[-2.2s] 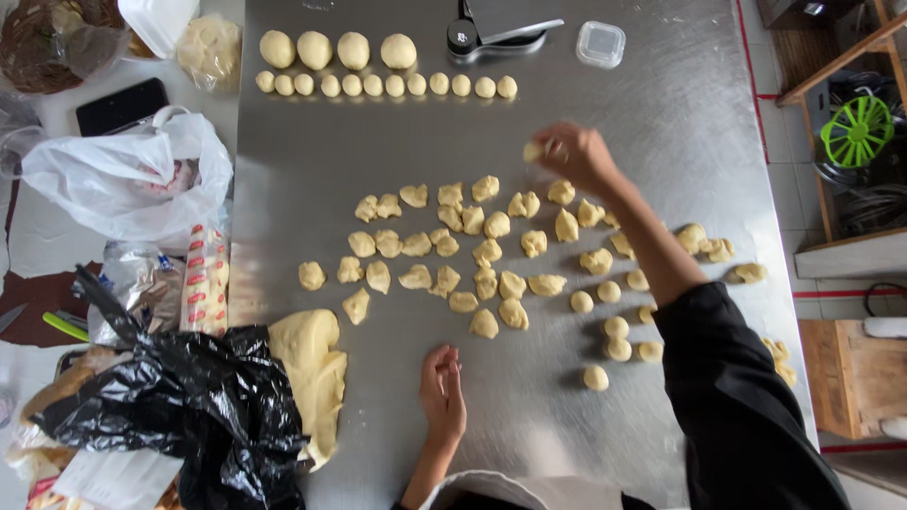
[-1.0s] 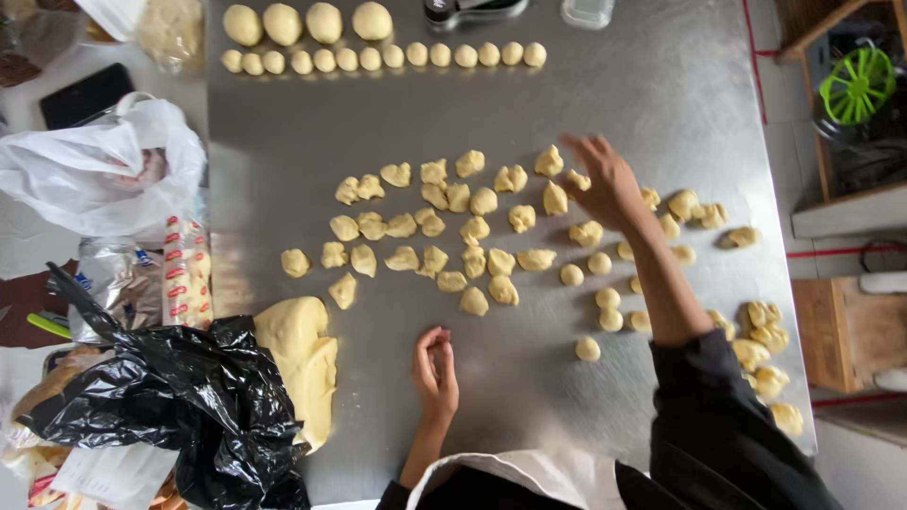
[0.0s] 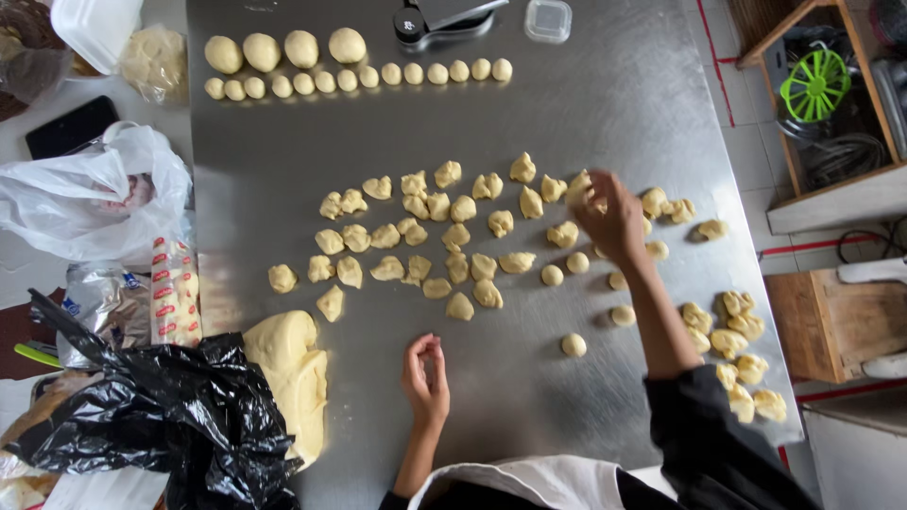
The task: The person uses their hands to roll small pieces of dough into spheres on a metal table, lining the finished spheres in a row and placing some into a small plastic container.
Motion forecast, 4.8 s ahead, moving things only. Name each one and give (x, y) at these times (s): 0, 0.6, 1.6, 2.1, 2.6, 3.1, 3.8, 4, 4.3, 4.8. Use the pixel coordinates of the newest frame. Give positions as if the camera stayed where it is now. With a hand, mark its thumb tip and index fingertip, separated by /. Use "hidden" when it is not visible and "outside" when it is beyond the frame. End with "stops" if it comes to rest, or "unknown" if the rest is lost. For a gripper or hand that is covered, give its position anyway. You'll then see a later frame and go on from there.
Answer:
small dough ball: (578, 191) (529, 75) stops
small dough ball: (595, 203) (546, 74) stops
small dough ball: (577, 262) (577, 262) (597, 212) (572, 69) (557, 74) stops
small dough ball: (572, 344) (572, 344) (572, 344) (572, 344) (566, 339) (579, 350) (579, 350) (579, 350) (574, 343) (247, 194)
small dough ball: (618, 279) (618, 279) (618, 279) (618, 279) (618, 279) (618, 279) (617, 282) (634, 291) (624, 335) (493, 310)
small dough ball: (622, 315) (622, 315) (622, 315) (622, 315) (622, 315) (622, 315) (625, 331) (626, 336) (627, 343) (512, 311)
small dough piece: (459, 306) (459, 306) (459, 306) (459, 306) (456, 298) (447, 285) (438, 390) stops
left hand: (437, 350)/(431, 338) (442, 357)/(439, 344) (435, 351)/(432, 338) (440, 355)/(436, 343) (501, 319)/(489, 296) (479, 280)/(470, 273) (517, 357)/(502, 341) (554, 357)/(542, 335) (577, 342)/(573, 325) (270, 187)/(245, 177)
right hand: (575, 203)/(590, 175) (540, 95)/(527, 57) (588, 216)/(597, 200) (570, 79)/(581, 48) (547, 351)/(554, 323) (653, 339)/(680, 322) (582, 268)/(609, 249) (607, 275)/(617, 265) (602, 322)/(618, 302) (492, 305)/(496, 279)

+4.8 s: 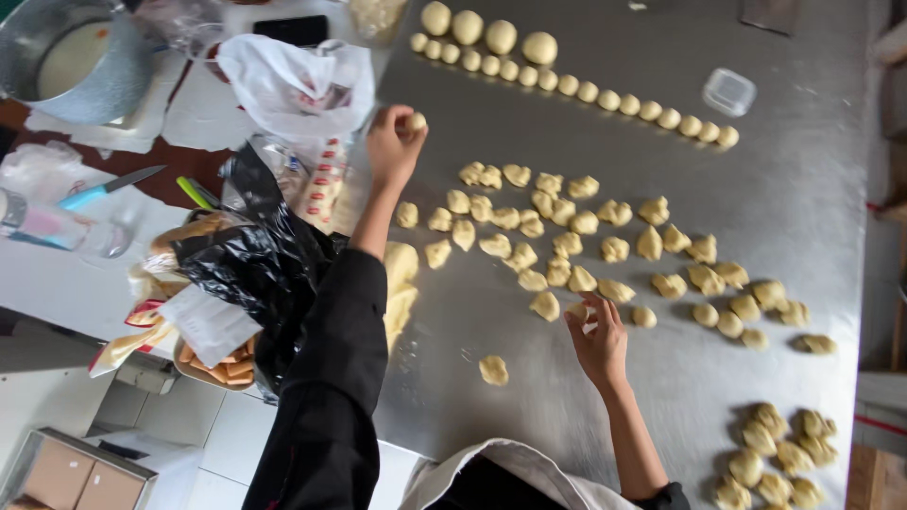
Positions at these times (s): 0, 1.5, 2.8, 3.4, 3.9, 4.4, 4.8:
small dough ball: (414, 123) (398, 51) (406, 63) stops
small dough ball: (577, 313) (420, 54) hidden (425, 70) stops
small dough ball: (590, 324) (440, 69) stops
small dough ball: (643, 316) (643, 316) (643, 316) (643, 316) (643, 316) (625, 316) (467, 121)
small dough ball: (704, 315) (704, 315) (704, 315) (704, 315) (704, 315) (678, 325) (660, 264)
small dough ball: (730, 324) (730, 324) (730, 324) (730, 324) (730, 324) (698, 334) (679, 284)
left hand: (425, 128)/(412, 111) (427, 76)/(426, 63) (444, 87)/(427, 43) (444, 89)/(429, 55) (594, 314)/(597, 294) (623, 321)/(635, 311) (471, 129)/(473, 115)
right hand: (567, 314)/(581, 292) (448, 78)/(452, 66) (446, 84)/(469, 60) (582, 293)/(603, 271) (686, 327)/(697, 302) (681, 338)/(672, 310) (660, 283)/(661, 259)

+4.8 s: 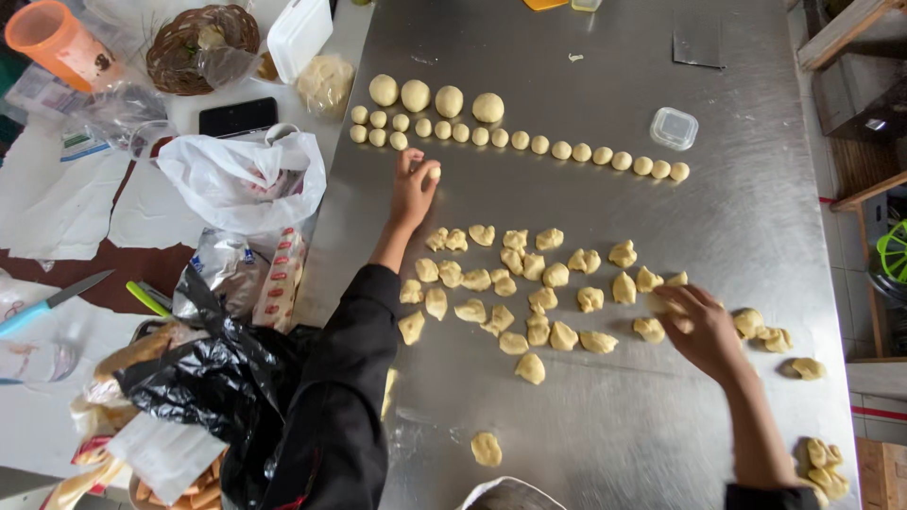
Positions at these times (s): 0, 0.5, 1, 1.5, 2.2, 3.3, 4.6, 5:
small dough ball: (432, 173) (421, 137) (415, 131) (436, 145) stops
small dough ball: (658, 302) (444, 135) (436, 135) (456, 149) stops
small dough ball: (682, 322) (459, 142) (460, 139) (476, 151) stops
small dough ball: (739, 347) (739, 347) (739, 347) (739, 347) (734, 355) (506, 155) stops
small dough piece: (486, 449) (486, 449) (486, 449) (486, 449) (486, 449) (505, 442) (505, 469) (507, 466)
small dough piece: (530, 368) (530, 368) (530, 368) (530, 368) (530, 368) (530, 368) (642, 475) (641, 492)
left hand: (437, 175)/(438, 161) (428, 155)/(427, 138) (436, 158)/(437, 141) (436, 155)/(436, 138) (626, 374)/(627, 361) (512, 450)/(504, 417) (526, 449)/(511, 455) (528, 436)/(514, 447)
right hand: (658, 313)/(654, 287) (448, 147)/(459, 133) (466, 147)/(471, 138) (490, 189)/(499, 169) (706, 344)/(719, 333) (535, 259)/(550, 238) (623, 441)/(629, 436) (617, 455)/(622, 448)

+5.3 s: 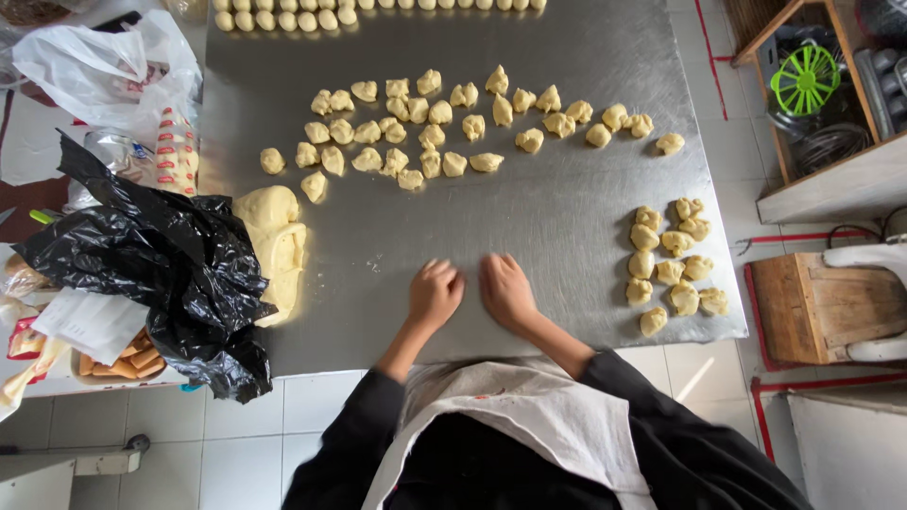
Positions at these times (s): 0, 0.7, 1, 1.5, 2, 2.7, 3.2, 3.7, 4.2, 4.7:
small dough piece: (438, 286) (415, 249) (402, 272) (409, 250) (444, 257) (399, 271) (428, 255) (411, 273) (537, 170) (541, 182)
small dough piece: (503, 283) (500, 233) (537, 258) (506, 248) (487, 263) (534, 259) (497, 257) (511, 274) (566, 169) (567, 177)
small dough piece: (648, 218) (648, 218) (648, 218) (648, 218) (648, 218) (648, 218) (648, 218) (648, 218) (648, 218) (678, 182)
left hand: (455, 267)/(449, 274) (434, 232)/(426, 248) (423, 253)/(415, 271) (429, 238)/(421, 255) (458, 241)/(453, 252) (414, 252)/(412, 264) (440, 240)/(436, 251) (436, 273)/(414, 253) (539, 183)/(534, 163) (635, 237)/(627, 225)
right hand: (483, 264)/(485, 258) (484, 223)/(488, 213) (518, 249)/(519, 241) (489, 237)/(493, 230) (474, 259)/(480, 245) (515, 256)/(518, 249) (486, 247)/(485, 238) (487, 281)/(499, 252) (574, 185)/(586, 162) (674, 179)/(681, 171)

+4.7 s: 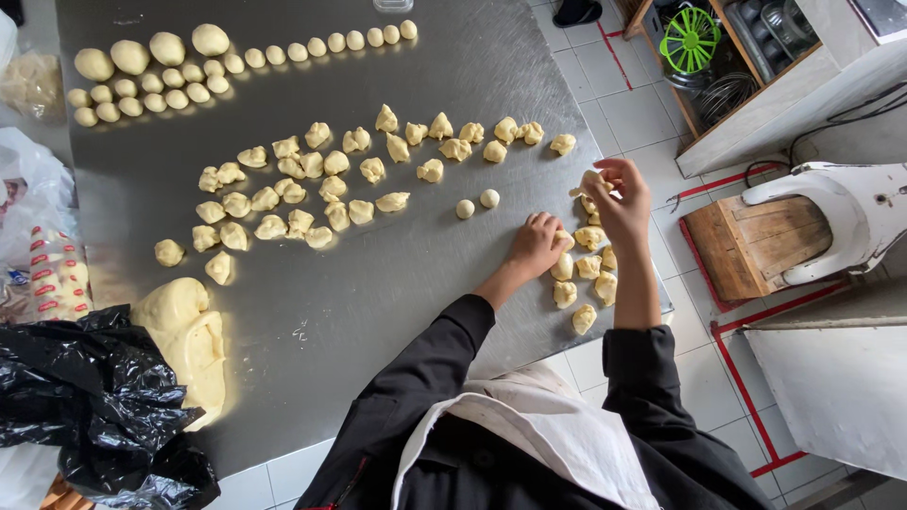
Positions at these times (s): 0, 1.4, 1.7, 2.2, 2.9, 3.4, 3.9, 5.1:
small dough piece: (563, 239) (340, 331) (348, 360) (348, 337) (380, 350) (364, 359) (348, 349) (372, 334)
small dough piece: (594, 181) (467, 287) (483, 323) (472, 298) (453, 343) (472, 342) (486, 323) (435, 329)
left hand: (570, 238)/(560, 228) (378, 303)/(368, 310) (385, 336)/(383, 341) (382, 307)/(376, 320) (412, 319)/(405, 336) (393, 325)/(386, 341) (381, 319)/(375, 332) (402, 307)/(394, 322)
right hand: (589, 180)/(595, 170) (455, 276)/(464, 268) (465, 311)/(466, 301) (465, 284)/(463, 275) (444, 328)/(440, 322) (455, 327)/(452, 316) (468, 310)/(468, 304) (426, 314)/(425, 303)

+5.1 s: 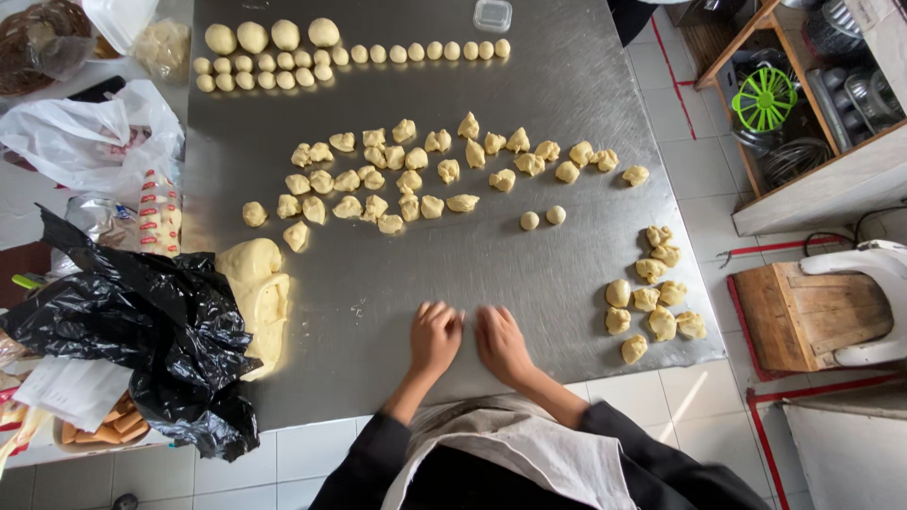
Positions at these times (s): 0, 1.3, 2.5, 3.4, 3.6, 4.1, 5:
small dough piece: (438, 331) (501, 224) stops
small dough piece: (497, 337) (577, 215) stops
small dough piece: (658, 237) (642, 237) (496, 319) (507, 344) (520, 296) (495, 283) (485, 303)
small dough piece: (665, 255) (650, 254) (433, 336) (445, 345) (407, 310) (421, 293) (427, 300)
left hand: (460, 315)/(450, 327) (539, 255)/(535, 228) (456, 326)/(443, 337) (473, 333)/(456, 347) (429, 289)/(418, 305) (442, 277)/(433, 290) (445, 278)/(438, 293)
right hand: (481, 325)/(482, 315) (636, 237)/(642, 228) (480, 307)/(484, 301) (494, 337)/(488, 331) (505, 290)/(503, 283) (480, 270)/(483, 264) (473, 294)/(473, 290)

